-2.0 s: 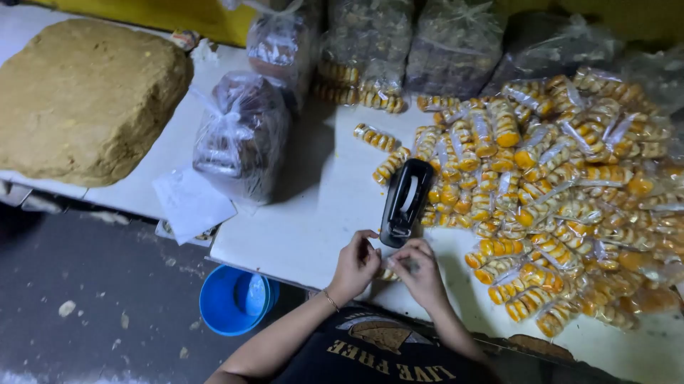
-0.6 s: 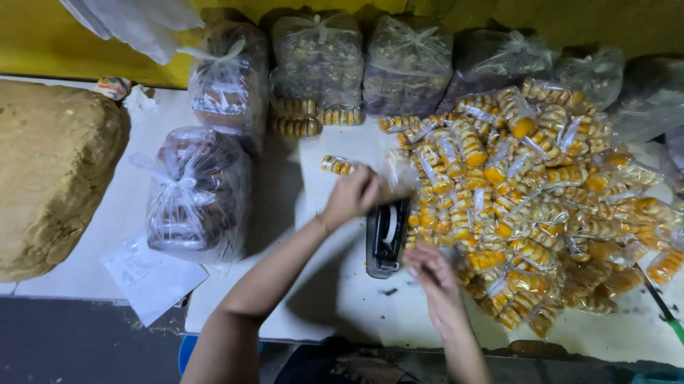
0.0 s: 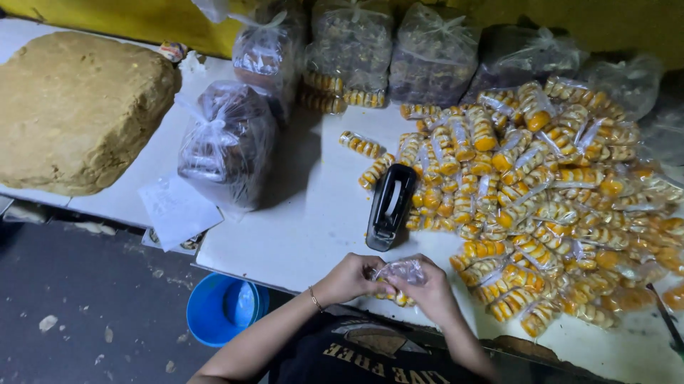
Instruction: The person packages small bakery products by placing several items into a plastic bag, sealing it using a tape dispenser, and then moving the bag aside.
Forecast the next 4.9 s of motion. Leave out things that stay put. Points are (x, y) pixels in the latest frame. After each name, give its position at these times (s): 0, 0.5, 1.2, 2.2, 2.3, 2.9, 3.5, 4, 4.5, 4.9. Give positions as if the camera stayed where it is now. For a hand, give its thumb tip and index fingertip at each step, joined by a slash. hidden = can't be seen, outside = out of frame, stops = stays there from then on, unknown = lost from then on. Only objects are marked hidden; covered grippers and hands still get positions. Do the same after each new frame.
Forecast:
small clear pack of pastries: (395, 288) (404, 324) (401, 326) (379, 260) (372, 242) (453, 162) hidden hidden hidden hidden
small clear pack of pastries: (364, 98) (364, 98) (364, 98) (364, 98) (364, 98) (364, 98) (393, 260) (392, 282) (398, 309) (408, 319)
left hand: (393, 294)/(388, 282) (401, 311)/(405, 304) (380, 310)/(380, 296) (373, 269)/(372, 275) (364, 230)/(367, 221) (371, 109)/(355, 88) (381, 219)/(382, 213) (373, 242)/(369, 243) (404, 294)/(400, 295) (413, 325)/(417, 321)
right hand: (393, 283)/(396, 267) (406, 312)/(415, 299) (391, 296)/(403, 275) (386, 251)/(383, 247) (389, 249)/(381, 250) (450, 186)/(476, 167) (393, 251)/(399, 237) (428, 266)/(409, 272) (416, 304)/(403, 305) (409, 303)/(409, 289)

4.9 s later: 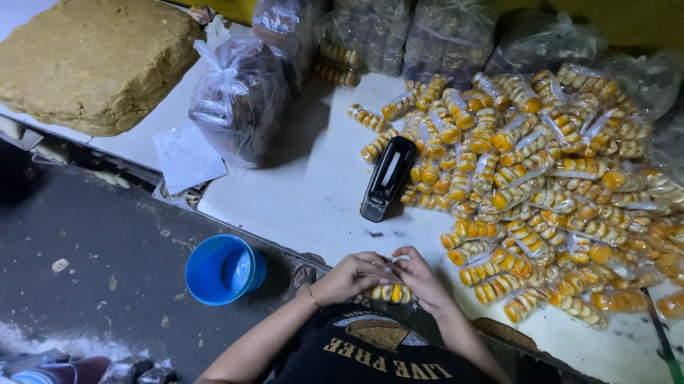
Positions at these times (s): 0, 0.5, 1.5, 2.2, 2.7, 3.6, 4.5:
small clear pack of pastries: (389, 291) (380, 313) (362, 253) (505, 133) hidden hidden hidden
small clear pack of pastries: (339, 53) (339, 53) (339, 53) (339, 53) (366, 86) (383, 265) (379, 306)
left hand: (387, 283)/(392, 281) (371, 300)/(367, 301) (346, 229)/(344, 222) (337, 91)/(333, 79) (364, 80)/(365, 80) (381, 265)/(380, 264) (374, 297)/(372, 290)
right hand: (389, 268)/(392, 256) (375, 304)/(378, 304) (375, 227)/(375, 224) (489, 152)/(495, 145) (392, 232)/(389, 229) (390, 259)/(387, 254) (379, 295)/(379, 297)

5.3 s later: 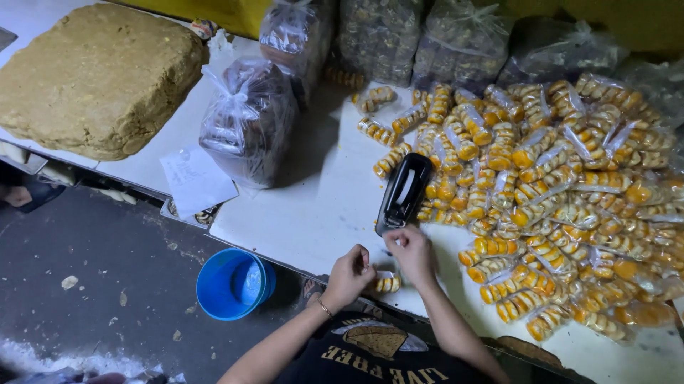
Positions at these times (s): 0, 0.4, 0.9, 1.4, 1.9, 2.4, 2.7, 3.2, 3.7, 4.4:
small clear pack of pastries: (384, 283) (383, 255) (414, 186) hidden hidden hidden hidden hidden hidden hidden
small clear pack of pastries: (374, 99) (374, 99) (374, 99) (391, 163) (364, 259) (400, 295) (392, 316) (404, 330) (386, 295) (389, 239)
left hand: (371, 270)/(365, 265) (380, 252)/(379, 251) (372, 155)/(355, 137) (380, 152)/(385, 130) (375, 242)/(375, 252) (397, 286)/(405, 281) (402, 307)/(401, 299) (399, 311)/(389, 314) (374, 278)/(365, 278) (379, 238)/(379, 241)
right hand: (386, 241)/(389, 242) (389, 250)/(391, 243) (427, 219)/(423, 214) (391, 212)/(426, 188) (372, 263)/(377, 257) (406, 275)/(404, 264) (403, 306)/(401, 295) (401, 310)/(402, 319) (385, 213)/(392, 214) (398, 236)/(404, 227)

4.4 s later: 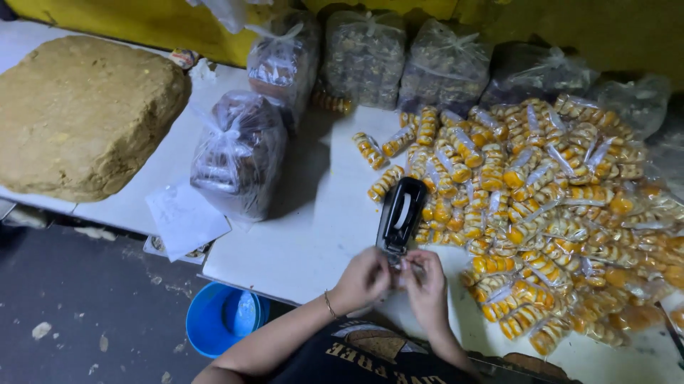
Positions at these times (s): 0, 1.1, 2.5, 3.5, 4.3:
small clear pack of pastries: (332, 102) (403, 192) (421, 364) (410, 346) (433, 339)
left hand: (385, 270)/(386, 273) (375, 198)/(376, 196) (419, 360)/(412, 352) (393, 330)/(392, 319) (427, 326)/(429, 310)
right hand: (404, 267)/(409, 257) (417, 274)/(443, 249) (414, 348)/(410, 344) (387, 264)/(390, 262) (423, 315)/(430, 297)

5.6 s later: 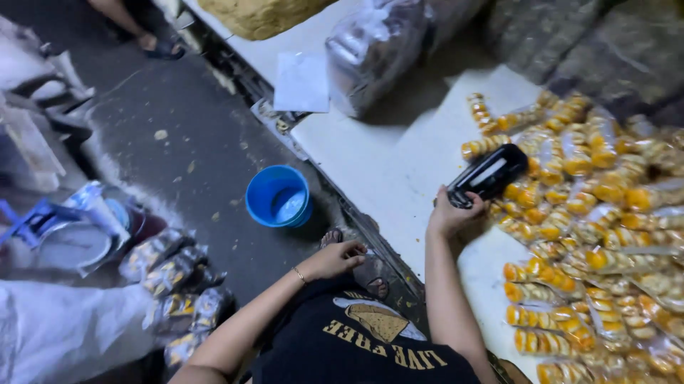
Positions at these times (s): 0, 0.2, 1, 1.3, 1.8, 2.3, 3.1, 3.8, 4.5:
black tape dispenser: (488, 176) (479, 180) (332, 138) (322, 130) (324, 143) stops
left hand: (366, 258)/(366, 254) (344, 247)/(344, 244) (295, 130)/(308, 123) (300, 115)/(306, 97) (439, 316)/(454, 312) outside outside outside outside
right hand: (445, 187)/(474, 193) (435, 204)/(462, 201) (303, 175)/(315, 156) (305, 169)/(332, 149) outside outside outside outside outside

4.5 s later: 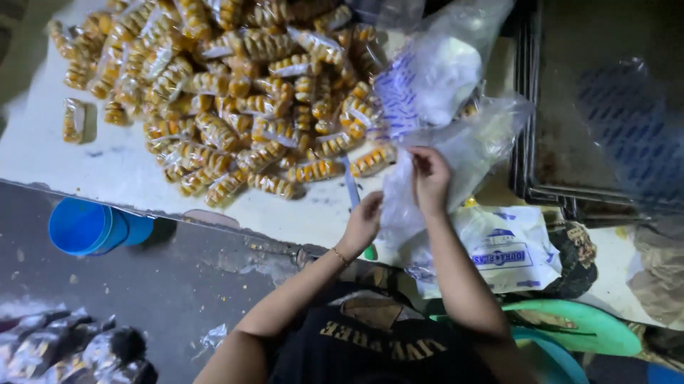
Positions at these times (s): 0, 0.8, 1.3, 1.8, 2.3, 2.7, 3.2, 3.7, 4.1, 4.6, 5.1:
green-handled knife: (355, 201) (361, 236) (496, 249) (469, 247) (469, 247) (469, 247) (469, 247) (469, 247) (469, 247) (469, 247) hidden
large clear plastic bag: hidden hidden hidden (200, 196) (161, 223) (54, 262) outside outside (90, 320) (141, 140) (130, 222)
bundle of clear plastic bags: (449, 165) (346, 178) (385, 175) (396, 180) (382, 186) stops
left hand: (381, 210)/(385, 194) (270, 163)/(284, 160) (318, 151)/(336, 142) (211, 215)/(219, 227) (20, 242)/(23, 244) outside outside outside (84, 312)/(81, 318) (115, 205)/(102, 170) (105, 271)/(108, 266)
right hand: (416, 158)/(411, 150) (353, 252)/(362, 247) (477, 261)/(504, 247) (327, 202)/(347, 158) (237, 149)/(248, 145) (76, 230)/(72, 196) outside (25, 299)/(49, 292) (148, 240)/(157, 270) (193, 196)/(211, 197) (166, 169)/(159, 159)

